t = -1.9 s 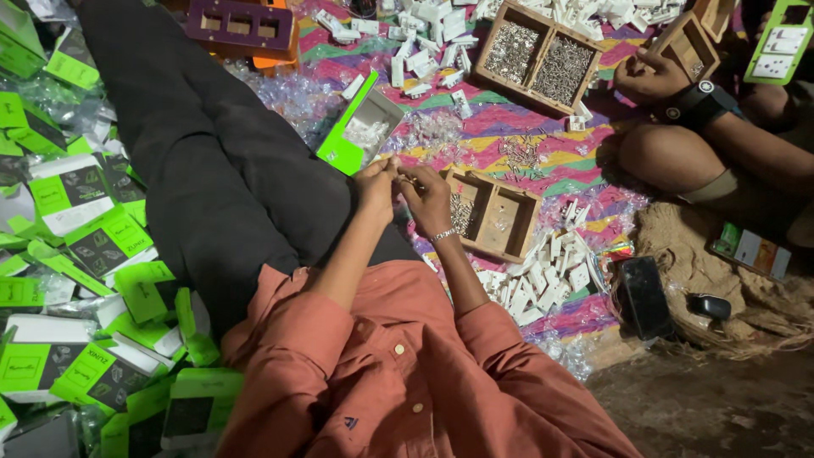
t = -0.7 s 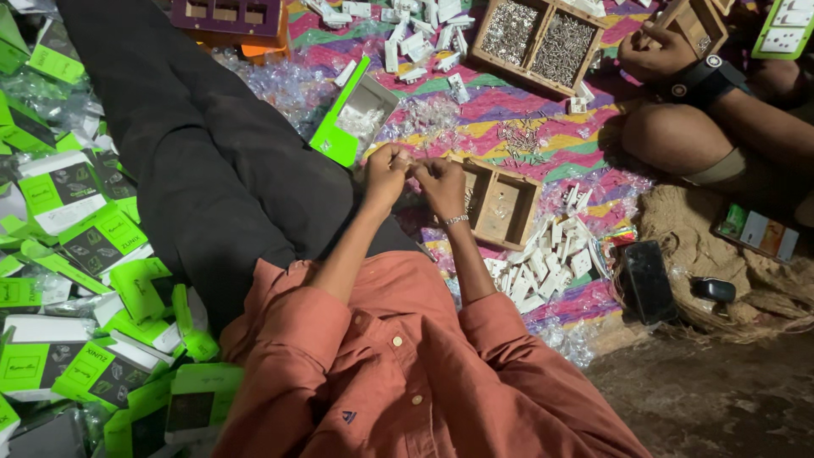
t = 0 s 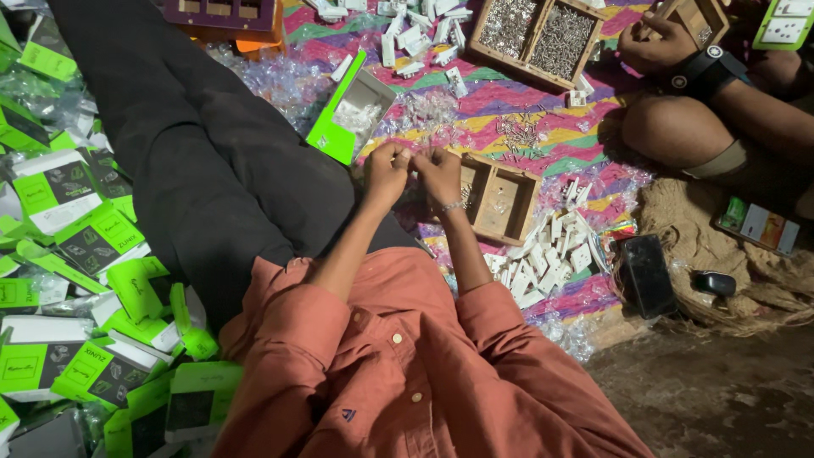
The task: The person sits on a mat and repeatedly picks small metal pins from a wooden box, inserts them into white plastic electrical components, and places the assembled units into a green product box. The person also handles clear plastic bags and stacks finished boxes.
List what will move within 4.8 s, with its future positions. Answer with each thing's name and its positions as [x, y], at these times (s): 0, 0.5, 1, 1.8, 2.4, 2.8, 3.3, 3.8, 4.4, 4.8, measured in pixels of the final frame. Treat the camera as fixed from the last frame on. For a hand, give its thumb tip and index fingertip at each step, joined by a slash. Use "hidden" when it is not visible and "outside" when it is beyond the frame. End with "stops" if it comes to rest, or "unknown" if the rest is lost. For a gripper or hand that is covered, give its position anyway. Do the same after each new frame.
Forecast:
small yellow-handled screwdriver: hidden [440, 160] [439, 186] [472, 173] [446, 164] [442, 178] [440, 181] [439, 179] [438, 176] [481, 171]
small clear plastic component: [411, 155] [418, 160] [417, 168] [402, 158] [422, 163] [422, 163] [417, 159] [421, 160] [427, 162] hidden
left hand: [406, 151]/[407, 156] [414, 154]/[413, 158] [408, 150]/[409, 148] [405, 146]/[409, 147] [420, 159]/[422, 160] [411, 160]/[416, 159] [414, 155]/[416, 152] [423, 159]/[421, 161] [424, 158]/[422, 164] [384, 135]/[391, 155]
right hand: [417, 152]/[418, 162] [426, 155]/[425, 163] [429, 161]/[424, 159] [460, 176]/[458, 178] [427, 162]/[425, 160] [428, 159]/[423, 159] [421, 162]/[418, 162] [432, 162]/[433, 160] [432, 159]/[433, 164] [471, 172]/[479, 176]

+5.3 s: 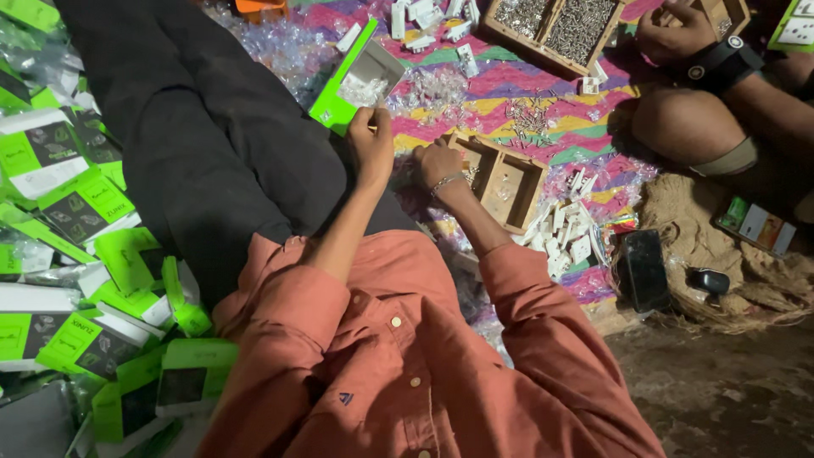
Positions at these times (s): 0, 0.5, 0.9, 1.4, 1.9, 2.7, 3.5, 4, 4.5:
small clear plastic component: hidden hidden hidden [437, 105] [422, 121] [426, 128] [410, 134] [426, 141] [426, 143]
left hand: [384, 109]/[383, 125] [392, 112]/[387, 123] [409, 158]/[401, 156] [416, 140]/[408, 130] [416, 126]/[422, 110] [423, 129]/[426, 126] [422, 133]/[420, 135] stops
right hand: [420, 161]/[422, 156] [423, 158]/[425, 162] [427, 114]/[427, 90] [432, 102]/[437, 107] [426, 122]/[426, 115] [432, 125]/[433, 122] [449, 143]/[444, 126] [432, 151]/[431, 130] [433, 150]/[425, 134]

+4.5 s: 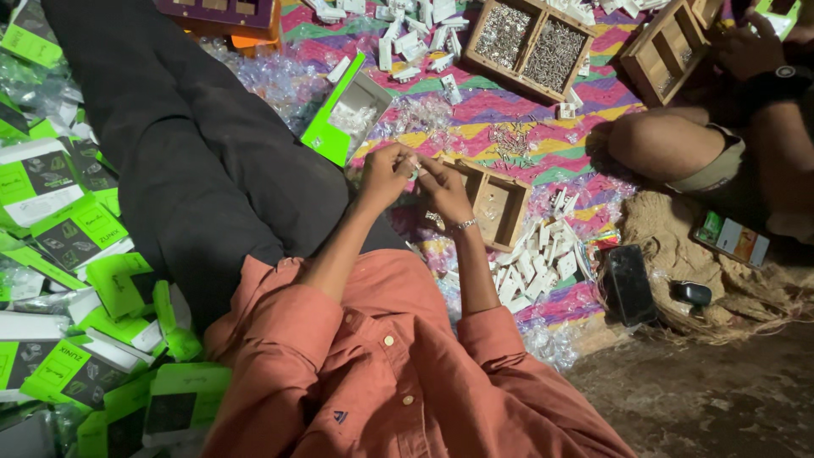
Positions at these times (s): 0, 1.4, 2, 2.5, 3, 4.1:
small yellow-handled screwdriver: [427, 177] [429, 172] [457, 191] [480, 206] hidden [491, 193]
small clear plastic component: [415, 167] [412, 162] [414, 170] [459, 198] [458, 195] hidden
left hand: [413, 160]/[413, 158] [407, 157]/[409, 160] [415, 162]/[417, 167] [454, 196]/[454, 190] [450, 200]/[447, 202] [460, 205]/[456, 206]
right hand: [421, 173]/[413, 158] [413, 164]/[415, 168] [419, 174]/[418, 174] [467, 199]/[466, 206] [465, 191]/[464, 195] [477, 192]/[473, 199]

